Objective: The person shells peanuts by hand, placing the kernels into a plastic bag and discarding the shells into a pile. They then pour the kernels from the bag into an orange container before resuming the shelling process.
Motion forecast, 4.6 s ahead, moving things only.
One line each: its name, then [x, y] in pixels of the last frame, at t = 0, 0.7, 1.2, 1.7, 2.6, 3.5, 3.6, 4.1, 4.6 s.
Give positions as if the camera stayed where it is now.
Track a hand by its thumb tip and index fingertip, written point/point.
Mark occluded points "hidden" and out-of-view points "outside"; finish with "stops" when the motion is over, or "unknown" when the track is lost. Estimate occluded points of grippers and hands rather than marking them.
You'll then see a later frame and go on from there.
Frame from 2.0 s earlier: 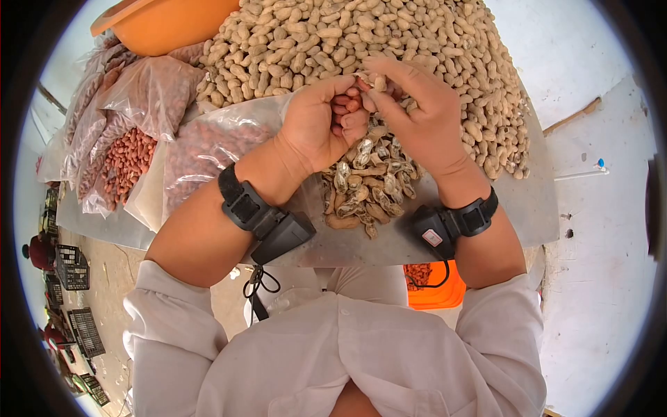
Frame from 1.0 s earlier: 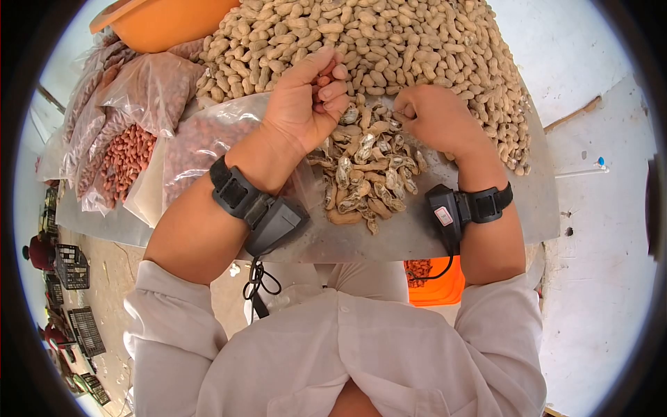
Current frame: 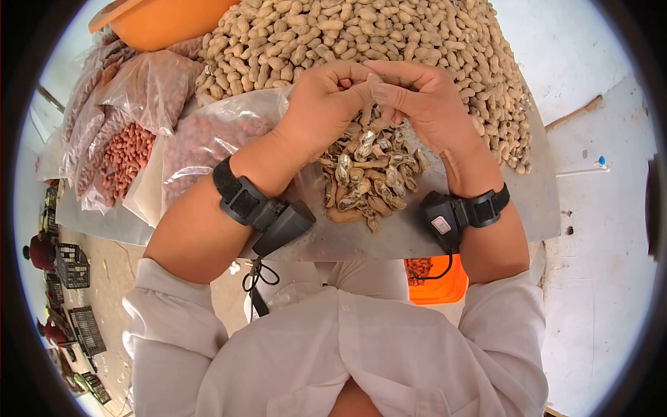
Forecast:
handful of red peanut kernels: [345, 83] [345, 87] [345, 90] [346, 98] [324, 81] hidden hidden hidden hidden
clear plastic bag of kernels: [212, 146] [212, 146] [212, 146] [212, 146] [212, 146] [212, 146] [212, 146] [212, 146] [249, 176]
peanut pod: [374, 83] [377, 72] [373, 69] [377, 73] hidden hidden hidden hidden hidden
left hand: [376, 88]/[378, 90] [370, 71]/[373, 75] [351, 61]/[361, 72] [359, 76]/[364, 84] [335, 56]/[351, 53] [378, 59]/[379, 76] [370, 49]/[375, 67] [348, 58]/[351, 77] [344, 118]/[342, 114]
right hand: [374, 90]/[365, 72] [378, 83]/[371, 60] [379, 84]/[375, 57] [391, 80]/[386, 60] [382, 151]/[376, 146] [397, 81]/[390, 63] [392, 76]/[386, 57] [357, 159]/[333, 157] [342, 191]/[330, 188]

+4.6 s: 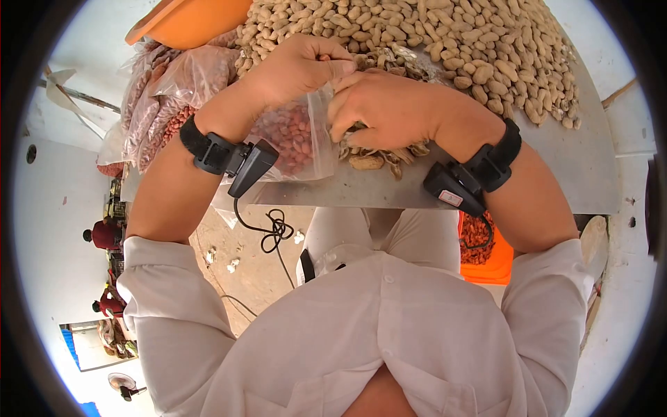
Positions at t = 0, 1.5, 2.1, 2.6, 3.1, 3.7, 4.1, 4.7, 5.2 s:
clear plastic bag of kernels: [281, 133] [275, 145] [276, 144] [276, 136] [240, 124] stops
large handful of empty peanut shells: [384, 154] [384, 154] [384, 154] [384, 154] [384, 154] [384, 154] [372, 107] [370, 104] [378, 97]
left hand: [350, 69]/[353, 68] [311, 117]/[314, 110] [287, 109]/[288, 97] [329, 86]/[337, 77] [313, 1]/[338, 5] [331, 24]/[346, 29] [314, 17]/[333, 24] stops
right hand: [360, 137]/[350, 136] [370, 139]/[355, 134] [372, 141]/[356, 133] [371, 129]/[356, 127] [430, 25]/[432, 21] [489, 129]/[471, 76] [389, 160]/[355, 142] [372, 130]/[352, 93] [385, 110]/[363, 85]

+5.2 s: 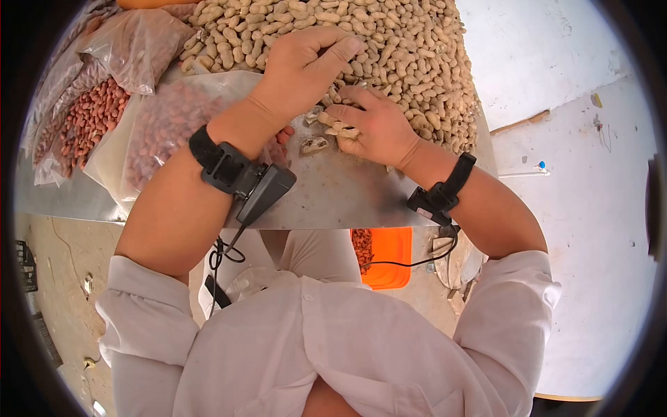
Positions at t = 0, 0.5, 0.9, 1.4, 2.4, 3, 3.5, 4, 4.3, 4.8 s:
large handful of empty peanut shells: [340, 125] [380, 82] [508, 194] [416, 256] hidden hidden hidden hidden hidden hidden
handful of empty peanut shells: hidden [369, 135] [369, 135] [369, 135] [358, 122] [338, 124] [338, 134] [338, 136] [339, 149] [344, 137]
left hand: [356, 44]/[355, 51] [352, 43]/[356, 46] [356, 36]/[353, 57] [367, 35]/[368, 53] [330, 25]/[344, 41] [327, 21]/[339, 35] [321, 18]/[336, 32] [317, 17]/[334, 30] [313, 15]/[327, 33] [308, 12]/[328, 28]
right hand: [342, 138]/[331, 112] [373, 95]/[365, 71] [509, 198]/[501, 176] [411, 256]/[413, 247] [412, 155]/[392, 125] [371, 116]/[344, 95] [358, 111]/[329, 99] [345, 110]/[324, 98] [316, 132]/[301, 113] [315, 78]/[307, 71]

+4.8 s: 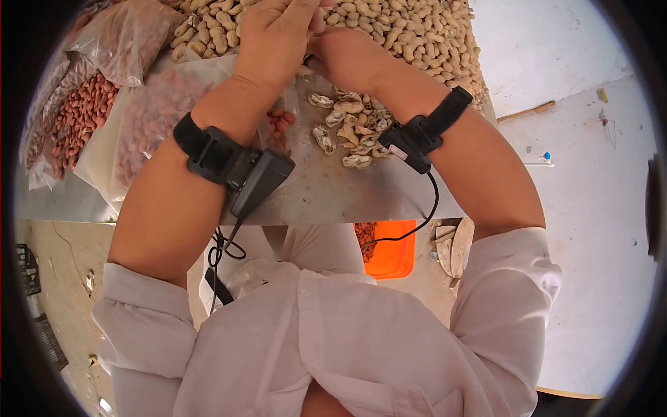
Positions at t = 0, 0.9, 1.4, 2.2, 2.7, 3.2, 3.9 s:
right hand: [317, 61]/[308, 54] [393, 114]/[381, 89] [391, 96]/[369, 71] [408, 100]/[384, 84] [416, 116]/[406, 111] [434, 136]/[428, 131] [410, 106]/[400, 97]

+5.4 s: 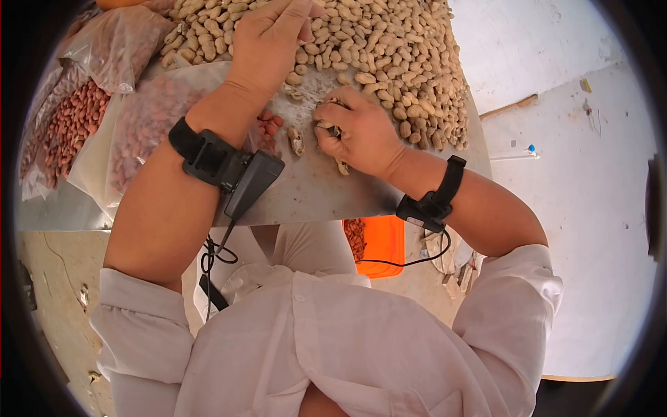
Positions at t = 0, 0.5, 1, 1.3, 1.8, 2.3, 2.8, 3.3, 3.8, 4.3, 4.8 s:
handful of empty peanut shells: [333, 127] [358, 107] [482, 217] [430, 235] hidden hidden hidden hidden hidden hidden hidden
small handful of peanut shell scraps: hidden [363, 135] [363, 135] [363, 135] [363, 135] [367, 128] [311, 111] [320, 116] [348, 141] [390, 179] [443, 234]
left hand: [303, 1]/[318, 18] [303, 1]/[317, 20] outside/[322, 18] [319, 1]/[335, 24] outside/[323, 18] outside/[311, 13] outside/[306, 16] outside/[311, 17] outside/[315, 19] [297, 1]/[311, 20] [293, 6]/[313, 12]
right hand: [324, 130]/[323, 120] [345, 103]/[346, 100] [483, 213]/[480, 213] [424, 234]/[422, 236] [415, 252]/[415, 253] [394, 138]/[374, 110] [317, 108]/[295, 86] [309, 129]/[306, 100] [343, 152]/[337, 125] [383, 187]/[386, 171] [440, 236]/[444, 229]

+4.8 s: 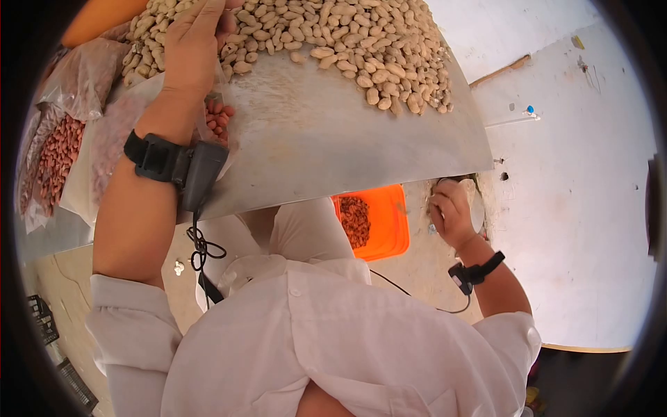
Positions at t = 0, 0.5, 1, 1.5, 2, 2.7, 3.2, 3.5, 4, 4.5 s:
left hand: [213, 2]/[238, 1] [213, 2]/[236, 3] outside/[256, 11] [248, 8]/[256, 8] [286, 26]/[289, 29] [287, 32]/[283, 31] [286, 34]/[290, 22] [282, 35]/[287, 28] [278, 35]/[284, 30] [268, 28]/[277, 31]
right hand: [430, 207]/[433, 199] [448, 214]/[441, 210] [392, 110]/[389, 96] [296, 33]/[289, 24] [296, 37]/[290, 23] [292, 52]/[284, 34] [305, 30]/[292, 26] [294, 39]/[286, 37] [293, 30]/[285, 39] [295, 26]/[283, 25]

